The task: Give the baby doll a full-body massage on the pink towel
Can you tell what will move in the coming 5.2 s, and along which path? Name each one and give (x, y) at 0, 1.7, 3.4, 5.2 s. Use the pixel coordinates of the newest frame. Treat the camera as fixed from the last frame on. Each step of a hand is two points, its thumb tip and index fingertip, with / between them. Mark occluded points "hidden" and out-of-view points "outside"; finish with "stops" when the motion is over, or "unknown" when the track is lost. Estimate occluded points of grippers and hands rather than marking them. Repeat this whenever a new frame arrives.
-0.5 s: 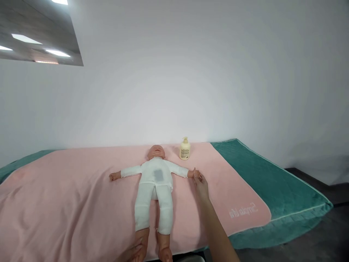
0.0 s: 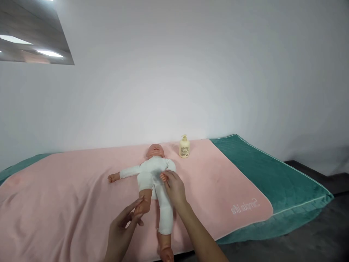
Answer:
right hand: (166, 178)/(163, 172) (182, 173)/(182, 166) (189, 173)/(193, 170) (190, 168)/(191, 166)

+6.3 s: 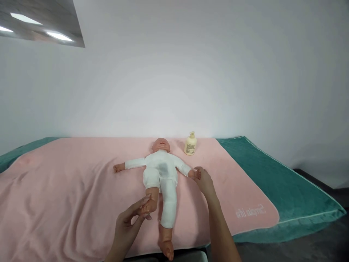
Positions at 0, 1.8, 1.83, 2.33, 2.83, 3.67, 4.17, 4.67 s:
left hand: (146, 210)/(146, 199) (122, 245)/(130, 235) (118, 235)/(126, 226) (116, 164)/(120, 162) unknown
right hand: (195, 176)/(194, 169) (179, 240)/(182, 214) (177, 249)/(180, 218) (163, 250)/(176, 227) (179, 238)/(182, 220) (176, 190)/(176, 175) (186, 232)/(186, 212) (189, 238)/(187, 220)

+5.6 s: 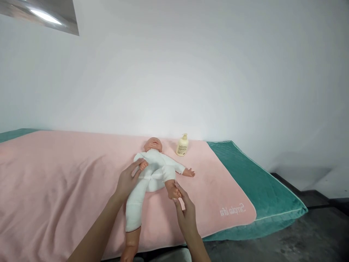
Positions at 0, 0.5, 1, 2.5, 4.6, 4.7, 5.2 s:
right hand: (176, 196)/(176, 183) (176, 240)/(173, 225) (176, 234)/(176, 217) (168, 245)/(166, 231) (161, 247)/(162, 231) (160, 248)/(162, 233) (168, 206)/(167, 193)

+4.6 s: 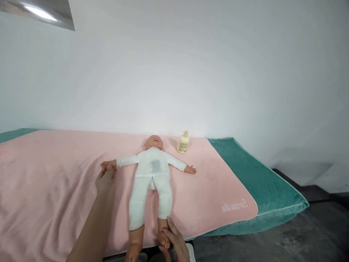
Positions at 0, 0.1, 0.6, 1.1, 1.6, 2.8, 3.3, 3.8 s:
left hand: (112, 165)/(111, 165) (113, 164)/(111, 164) (135, 162)/(131, 157) (145, 172)/(146, 165) (119, 165)/(114, 162) (146, 172)/(150, 167) (127, 163)/(122, 159) unknown
right hand: (164, 243)/(165, 228) (163, 244)/(164, 229) (170, 203)/(169, 190) (167, 191)/(168, 178) (167, 232)/(165, 218) (168, 189)/(168, 176) (171, 216)/(169, 202) (168, 235)/(163, 223)

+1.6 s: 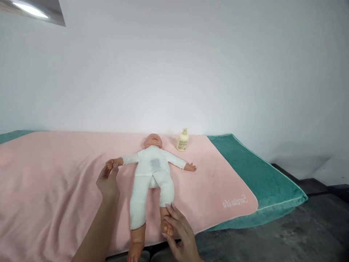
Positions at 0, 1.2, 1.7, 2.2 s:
left hand: (118, 165)/(112, 162) (146, 172)/(150, 166) (126, 163)/(121, 158) unknown
right hand: (168, 231)/(166, 217) (168, 187)/(168, 175) (172, 214)/(169, 201) (170, 233)/(164, 221)

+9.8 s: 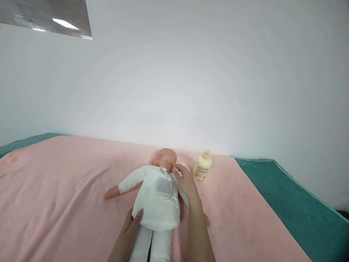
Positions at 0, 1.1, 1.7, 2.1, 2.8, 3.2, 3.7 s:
right hand: (175, 170)/(172, 165) (167, 214)/(159, 215) (165, 201)/(159, 206) (167, 204)/(161, 203) (172, 173)/(166, 180) (165, 175)/(161, 186) (165, 178)/(161, 181)

